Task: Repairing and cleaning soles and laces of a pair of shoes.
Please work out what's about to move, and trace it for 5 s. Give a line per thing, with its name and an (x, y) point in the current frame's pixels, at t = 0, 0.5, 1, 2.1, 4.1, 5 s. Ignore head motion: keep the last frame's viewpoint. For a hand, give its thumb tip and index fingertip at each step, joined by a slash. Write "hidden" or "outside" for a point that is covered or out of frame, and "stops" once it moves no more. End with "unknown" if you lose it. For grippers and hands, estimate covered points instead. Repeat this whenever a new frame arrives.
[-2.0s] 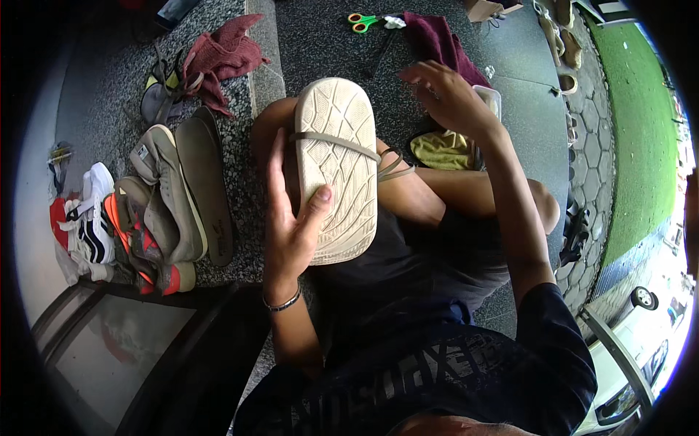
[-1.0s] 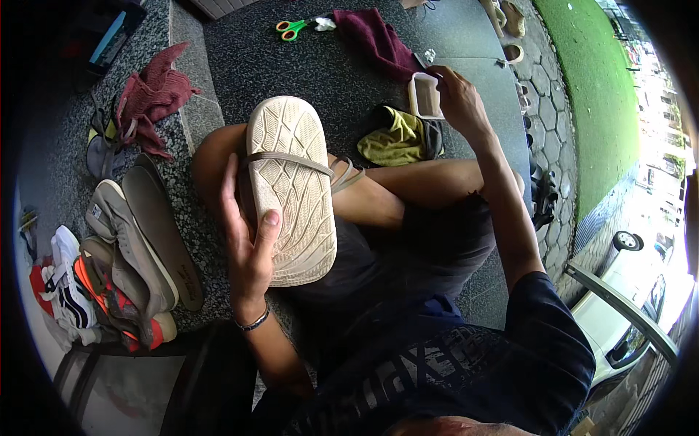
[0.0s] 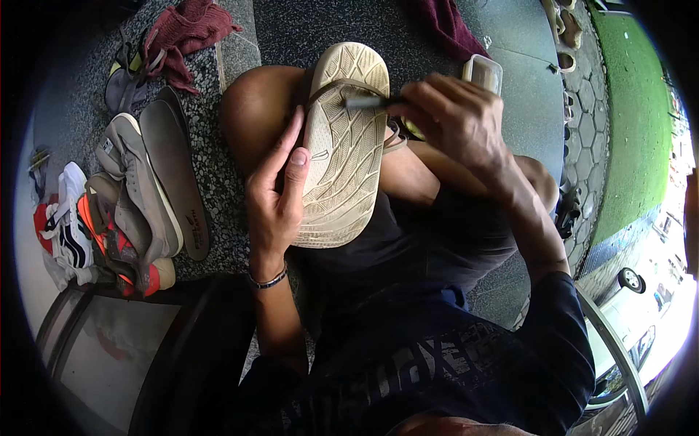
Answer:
small black brush: (375, 102) (348, 142) (368, 163) hidden (410, 44) (410, 44)
dark maroon cloth: (448, 27) (448, 27) (448, 27) (435, 8) (382, 88) (406, 106)
grey shoelace: (347, 84) (352, 84) (353, 134) (355, 99) (347, 114) (346, 115)
left hand: (302, 152)/(299, 115) (301, 148)/(302, 113) (301, 147)/(301, 113) (284, 150)/(286, 99) (293, 145)/(302, 116) (289, 139)/(295, 107)
right hand: (394, 118)/(405, 110) (371, 141)/(378, 123) (387, 163)/(402, 153) (442, 30)/(458, 9) (376, 92)/(367, 73) (388, 100)/(384, 89)

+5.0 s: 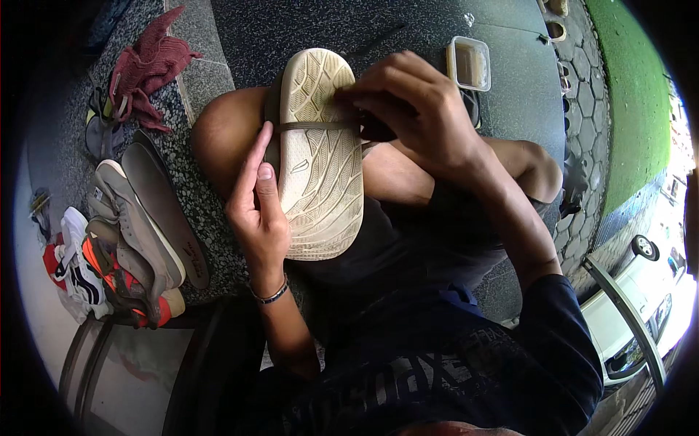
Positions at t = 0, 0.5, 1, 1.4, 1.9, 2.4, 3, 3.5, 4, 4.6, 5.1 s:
small black brush: (379, 40) (379, 40) (379, 40) (432, 15) (476, 69) (495, 70) (492, 73) (311, 157) (320, 135) (326, 125) (320, 106)
dark maroon cloth: (377, 112) (419, 65) (413, 206) stops
grey shoelace: (319, 126) (323, 117) (321, 104) (319, 111) (320, 109) (319, 109) (321, 108) (308, 104) (303, 109) (305, 105) (301, 95)
left hand: (262, 164)/(264, 128) (263, 164)/(276, 151) (263, 162)/(268, 128) (261, 169)/(263, 147) (260, 167)/(264, 145) (260, 165)/(263, 145) (264, 165)/(269, 142) (270, 162)/(277, 137) (273, 160)/(285, 137) stops
right hand: (360, 105)/(353, 94) (430, 66)/(428, 49) (370, 46)/(369, 34) (441, 51)/(443, 41) (482, 81)/(481, 76) (507, 88)/(504, 79) (503, 89)/(502, 82) (323, 118)/(366, 105) (326, 97)/(364, 97) (323, 83)/(362, 76) (318, 63)/(360, 55)

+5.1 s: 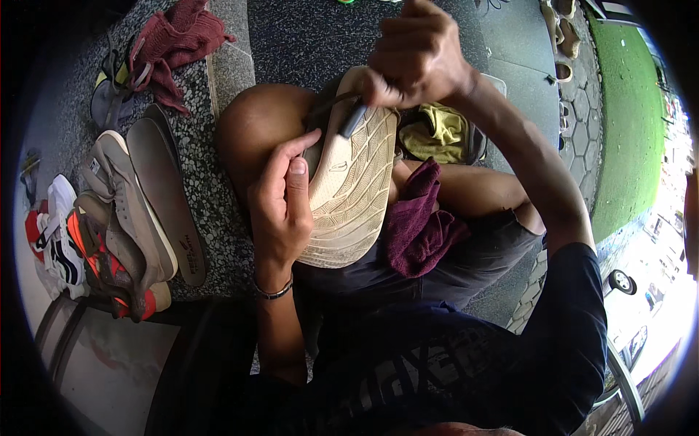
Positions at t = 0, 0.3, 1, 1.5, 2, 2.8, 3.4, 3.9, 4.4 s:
grey sneaker with cream sole: (349, 172) (347, 177) (348, 165) (344, 169) (349, 167) (343, 169) (339, 170) (309, 185) (297, 181)
small black brush: (355, 118) (344, 161) (413, 71) stops
yellow and grey cloth: (437, 133) (437, 133) (428, 128) (392, 134) (418, 203) (390, 257) (398, 206) (440, 151) (433, 122)
grey shoelace: (334, 102) (329, 112) (360, 103) (335, 104) (357, 118) (353, 111) (350, 131) (341, 103) (323, 106)
left hand: (296, 160)/(313, 139) (295, 162)/(311, 138) (288, 157)/(303, 130) (286, 161)/(299, 135) (289, 167)/(303, 139) (285, 163)/(298, 135) (288, 157)/(300, 130) (250, 159)/(271, 129) (235, 165)/(249, 128)
right hand: (360, 76)/(399, 76) (349, 108)/(382, 103) (442, 138)/(448, 125) (417, 157)/(413, 109) (355, 227)/(357, 209) (330, 284)/(327, 273) (371, 237)/(352, 225) (450, 170)/(459, 144) (413, 158)/(411, 145)

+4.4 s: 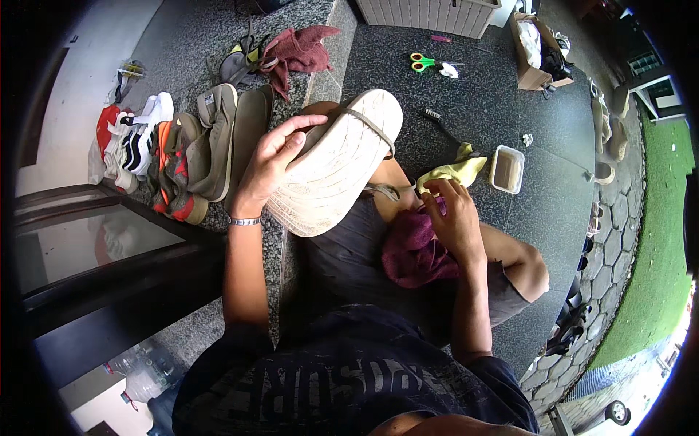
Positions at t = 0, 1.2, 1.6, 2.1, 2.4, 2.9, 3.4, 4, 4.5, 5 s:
grey sneaker with cream sole: (336, 163) (366, 172) (363, 173) (363, 174) (361, 175) (363, 173) (366, 173) (347, 179) (346, 179) (312, 176)
grey shoelace: (369, 124) (357, 196) (336, 198) (320, 196) (334, 194) (349, 192) (328, 196) (308, 205) (320, 187) (299, 200)
left hand: (306, 132)/(323, 121) (338, 193)/(346, 171) (320, 154)/(311, 125) (275, 161)/(267, 164) (327, 199)/(325, 176) (348, 170)/(345, 158) (322, 189)/(307, 183) (257, 154)/(271, 122) (331, 194)/(303, 147) (308, 203)/(275, 171)
right hand: (428, 195)/(430, 186) (377, 218)/(392, 194) (377, 217)/(384, 189) (374, 223)/(378, 207) (365, 237)/(367, 215) (358, 237)/(357, 216) (362, 234)/(385, 198) (363, 233)/(370, 199) (381, 234)/(393, 201) (369, 217)/(376, 189)

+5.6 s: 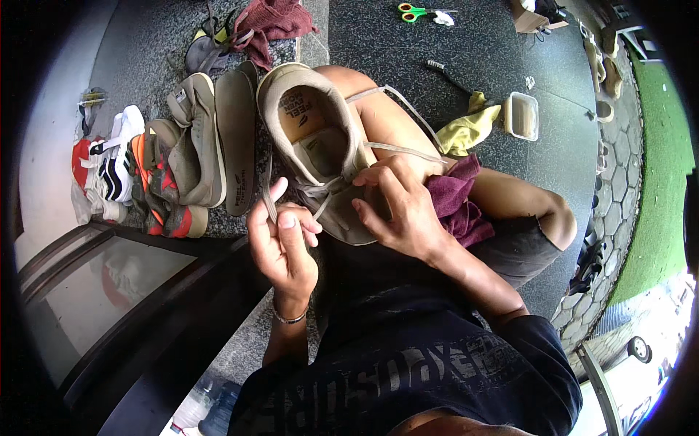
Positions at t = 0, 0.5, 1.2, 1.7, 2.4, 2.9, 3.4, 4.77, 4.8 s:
grey sneaker with cream sole: (317, 153) (324, 150) (301, 158) (159, 194) (127, 173) (343, 144) (237, 121) (403, 143) (411, 142)
yellow and grey cloth: (467, 126) (467, 126) (464, 129) (426, 235) (358, 145) (413, 124) stops
grey shoelace: (306, 198) (303, 186) (363, 141) (271, 95) (249, 109) (293, 181) (224, 215) (358, 174) (351, 174)
left hand: (287, 211)/(278, 180) (304, 204)/(294, 165) (293, 180)/(240, 156) (135, 217)/(128, 190) (100, 187)/(77, 189) (317, 155)/(282, 112) (219, 168)/(147, 154) (387, 188)/(353, 113) (375, 182)/(337, 106)
right hand: (361, 205)/(361, 179) (361, 187)/(344, 158) (469, 137)/(465, 105) (444, 250)/(408, 225) (353, 252)/(330, 220) (407, 171)/(402, 158) (409, 163)/(404, 152) (410, 155)/(412, 128) (418, 153)/(419, 126)

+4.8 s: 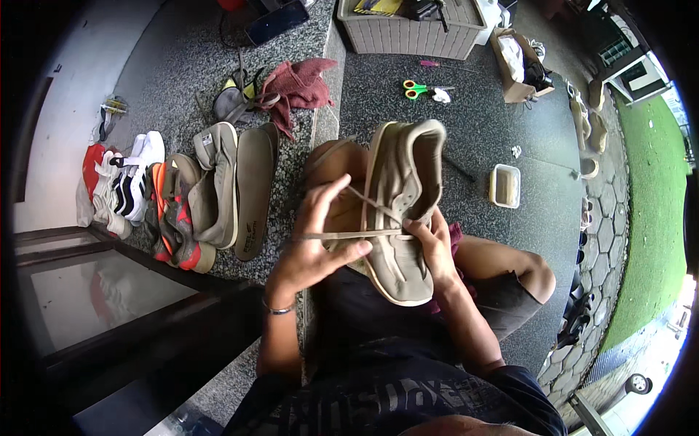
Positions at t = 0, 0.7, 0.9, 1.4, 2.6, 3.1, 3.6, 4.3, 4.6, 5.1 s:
grey sneaker with cream sole: (402, 209) (461, 70) (366, 185) (353, 205) (342, 197) (356, 203) (360, 190) (394, 217) (339, 219) (328, 217)
grey shoelace: (349, 233) (381, 7) (298, 183) (283, 215) (307, 231) (310, 235) (319, 228) (340, 268) (371, 263) (468, 256)
right hand: (407, 219)/(410, 195) (477, 55)/(482, 29) (382, 199)/(399, 166) (366, 225)/(382, 193) (347, 235)/(357, 228) (343, 235)/(341, 231) (340, 274)/(330, 267) (329, 311)/(323, 311) (447, 309)/(407, 307) (678, 220)/(675, 200)

